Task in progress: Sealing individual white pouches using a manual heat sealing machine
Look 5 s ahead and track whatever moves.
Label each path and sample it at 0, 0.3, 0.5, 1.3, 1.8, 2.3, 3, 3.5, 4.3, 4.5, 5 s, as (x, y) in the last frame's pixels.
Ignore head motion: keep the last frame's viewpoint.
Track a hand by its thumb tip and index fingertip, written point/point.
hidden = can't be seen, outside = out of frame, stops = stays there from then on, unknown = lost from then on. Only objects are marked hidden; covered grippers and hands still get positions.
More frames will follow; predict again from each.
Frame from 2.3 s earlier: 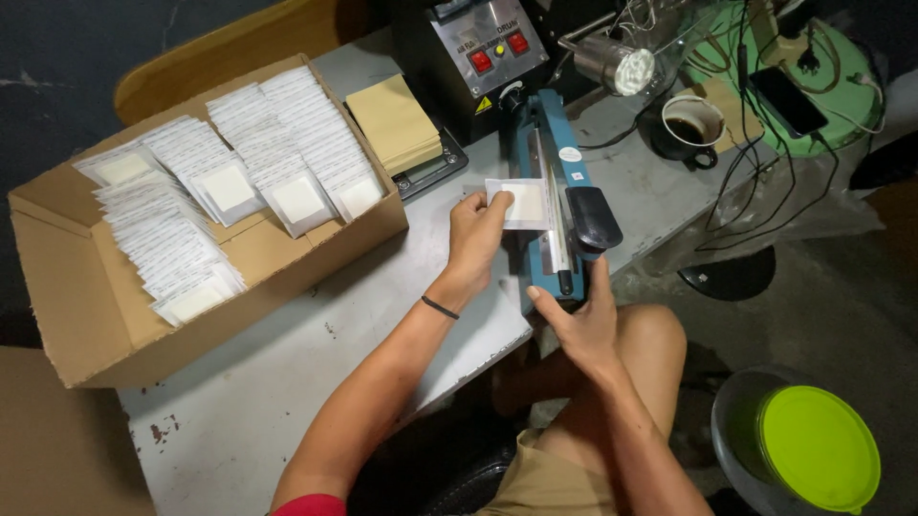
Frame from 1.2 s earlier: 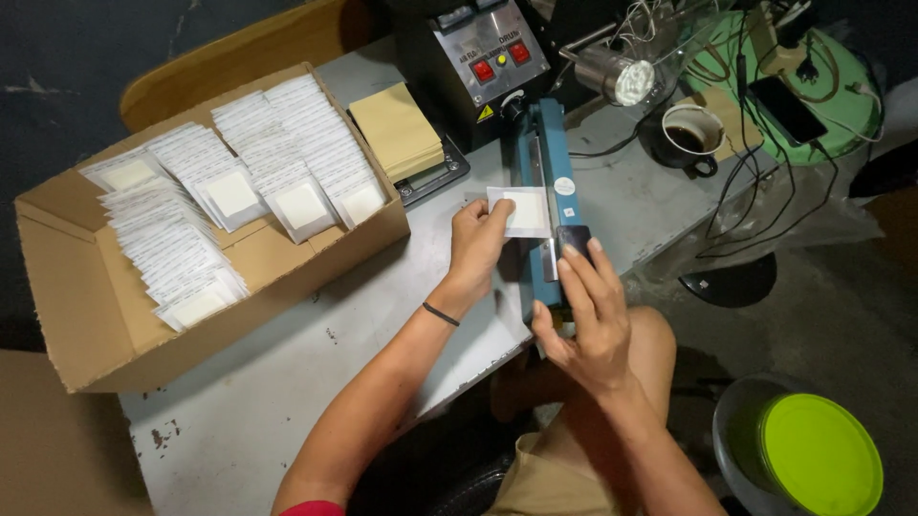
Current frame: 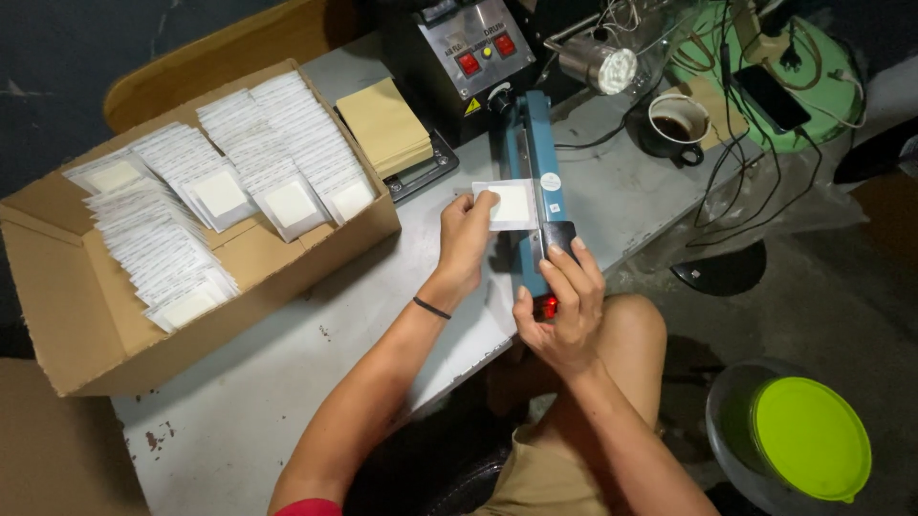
white pouch: (506, 204) (507, 205) (507, 204) (508, 205) (509, 204) (474, 204) (390, 289) (391, 286) (337, 261) (286, 233) (277, 212)
blue heat sealer arm with black handle: (552, 198) (553, 198) (553, 197) (555, 198) (563, 171) stops
left hand: (501, 196)/(495, 212) (503, 196)/(493, 214) (501, 196)/(492, 213) (503, 196)/(494, 214) (503, 195)/(497, 211) (460, 198)/(463, 207) (370, 267)/(370, 260) (361, 264)/(367, 266) (295, 283)/(287, 275) (229, 250)/(218, 240) (230, 225)/(233, 217)
right hand: (522, 286)/(544, 261) (522, 284)/(545, 262) (522, 282)/(545, 261) (521, 280)/(545, 264) (550, 246)/(581, 211) (466, 274)/(465, 287) (385, 271)/(382, 269) (401, 260)/(398, 265) (333, 252)/(336, 254) (284, 221)/(278, 215) (279, 203)/(280, 190)

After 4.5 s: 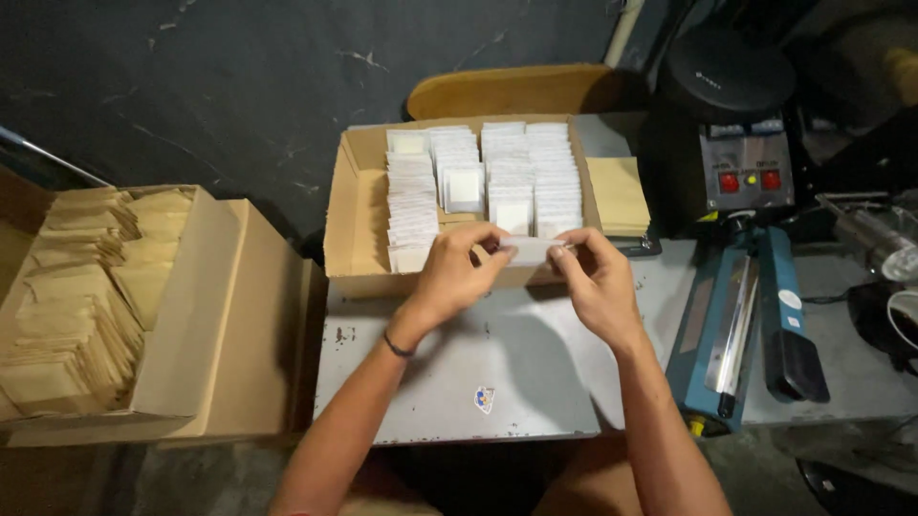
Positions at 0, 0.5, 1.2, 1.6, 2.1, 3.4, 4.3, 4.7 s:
white pouch: (531, 252) (513, 229) (507, 229) (512, 227) (514, 224) (511, 223) (511, 233) (511, 233)
left hand: (510, 251)/(507, 241) (495, 227)/(497, 222) (493, 224)/(492, 223) (495, 217)/(494, 219) (490, 212)/(494, 213) (482, 214)/(487, 211) (461, 231)/(463, 214) (464, 237)/(461, 217)
right hand: (556, 250)/(554, 243) (533, 227)/(536, 218) (514, 237)/(514, 239) (509, 243)/(507, 243) (512, 250)/(513, 248) (511, 247)/(509, 246) (481, 190)/(473, 181) (474, 188)/(467, 160)

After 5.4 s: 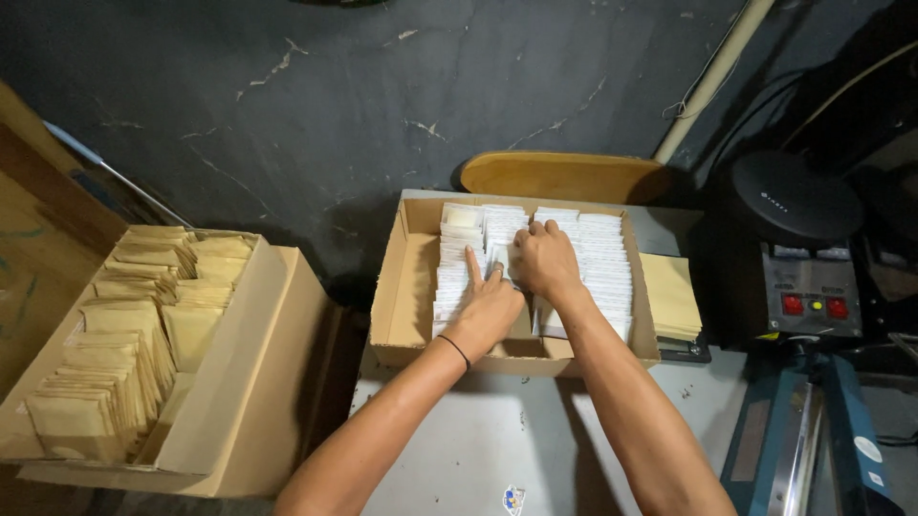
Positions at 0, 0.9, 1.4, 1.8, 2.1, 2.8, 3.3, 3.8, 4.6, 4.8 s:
white pouch: (506, 259) (506, 262) (548, 256) (606, 337) (673, 410) (742, 459) (751, 441) (817, 464) (824, 480) (824, 482)
left hand: (506, 314)/(507, 307) (503, 312)/(507, 307) (537, 263)/(511, 244) (593, 341)/(582, 326) (638, 409)/(646, 402) (709, 440)/(693, 453) (713, 423)/(706, 432) (781, 440)/(768, 447) (795, 461)/(773, 467) (792, 461)/(771, 467)
right hand: (517, 260)/(522, 246) (517, 250)/(520, 251) (577, 245)/(576, 245) (641, 328)/(647, 322) (704, 418)/(677, 423) (735, 464)/(725, 473) (769, 509)/(755, 514) outside outside outside

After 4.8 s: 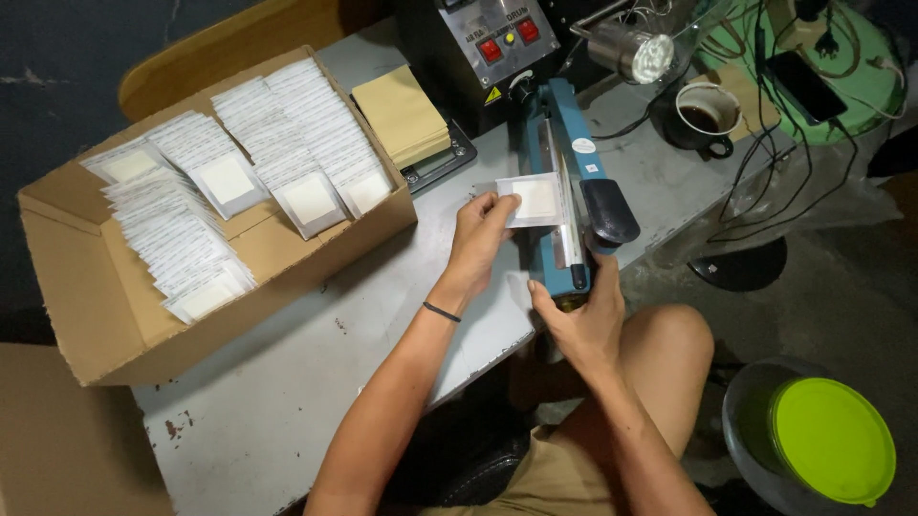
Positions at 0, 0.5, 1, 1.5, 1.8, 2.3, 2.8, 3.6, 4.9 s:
white pouch: (531, 199) (531, 201) (531, 201) (530, 203) (530, 203) (531, 204) (529, 202) (533, 203) (497, 203)
blue heat sealer arm with black handle: (590, 165) (590, 165) (590, 165) (577, 190) (577, 190) (578, 191) (576, 192) (578, 193) (589, 164)
left hand: (522, 198)/(512, 214) (523, 199)/(515, 214) (519, 197)/(511, 215) (519, 199)/(513, 215) (520, 201)/(514, 214) (521, 198)/(513, 213) (519, 199)/(513, 216) (513, 195)/(523, 210) (489, 203)/(486, 216)
right hand: (527, 284)/(589, 246) (529, 293)/(585, 252) (568, 268)/(627, 202) (555, 291)/(579, 256) (557, 288)/(579, 256) (558, 289)/(579, 258) (549, 283)/(579, 260) (538, 280)/(578, 264) (491, 283)/(484, 289)

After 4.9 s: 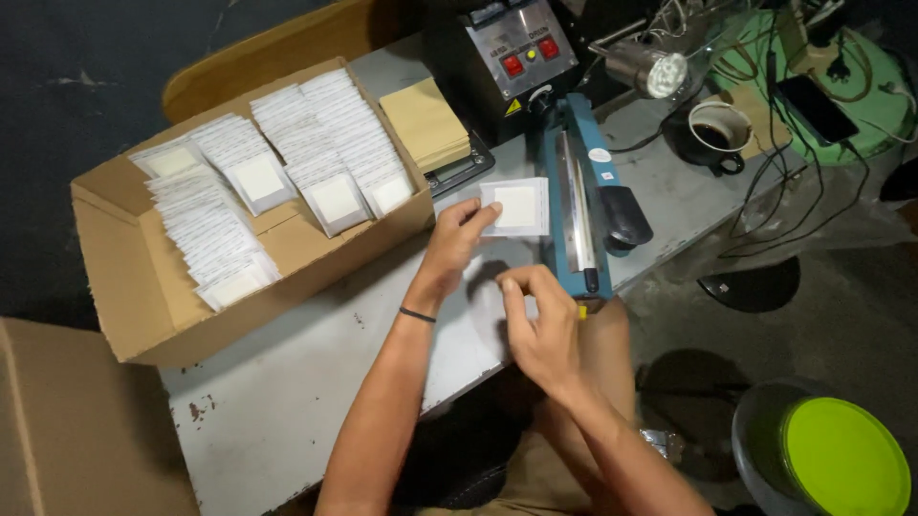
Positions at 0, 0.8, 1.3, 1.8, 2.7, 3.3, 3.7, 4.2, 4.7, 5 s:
white pouch: (515, 206) (486, 205) (482, 223) (498, 222) (504, 214) (532, 206) (543, 201) stops
left hand: (508, 206)/(504, 219) (486, 223)/(477, 200) (495, 230)/(483, 210) (483, 203)/(489, 199) (496, 201)/(499, 201) (522, 194)/(527, 195) (538, 189)/(536, 199) (538, 195)/(534, 206) stops
right hand: (509, 279)/(502, 285) (512, 237)/(526, 232) (504, 222)/(504, 234) (512, 211)/(513, 213) (530, 243)/(519, 251) (557, 282)/(609, 254) (548, 288)/(607, 249) (548, 283)/(607, 246) (555, 289)/(612, 240) (583, 276)/(693, 203)

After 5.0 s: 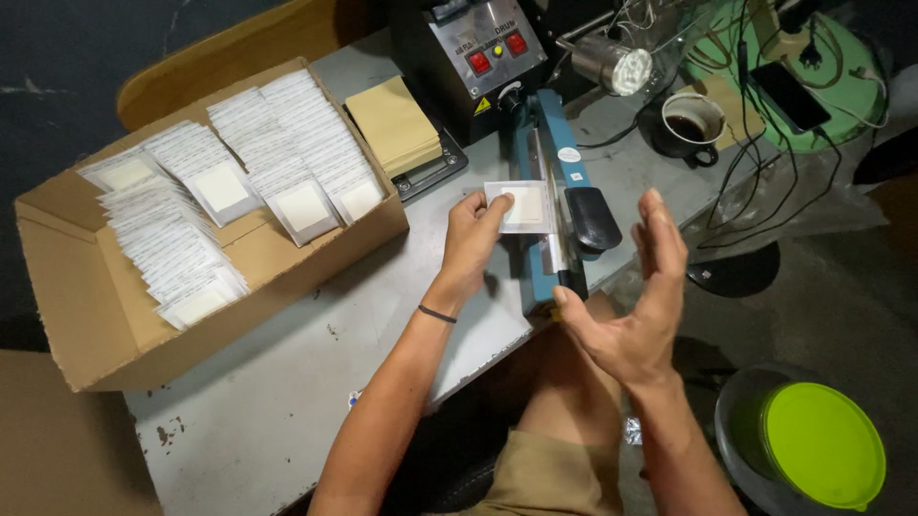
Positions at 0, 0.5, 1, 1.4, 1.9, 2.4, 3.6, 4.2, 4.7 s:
white pouch: (518, 206) (518, 208) (518, 209) (520, 210) (524, 209) (525, 210) (416, 271) (314, 308) (242, 215)
blue heat sealer arm with black handle: (575, 173) (570, 183) (565, 199) (565, 200) (565, 199) (566, 200) (574, 169) stops
left hand: (509, 200)/(506, 212) (510, 201)/(508, 211) (514, 198)/(510, 206) (515, 192)/(518, 208) (505, 199)/(520, 202) (514, 204)/(519, 216) (407, 277)/(411, 271) (300, 292)/(303, 290) (218, 216)/(218, 204)
right hand: (551, 286)/(659, 209) (543, 294)/(572, 247) (537, 304)/(564, 269) (531, 301)/(565, 273) (531, 300)/(564, 276) (534, 296)/(567, 277) (446, 260)/(445, 271) (314, 292)/(319, 291) (260, 199)/(257, 196)

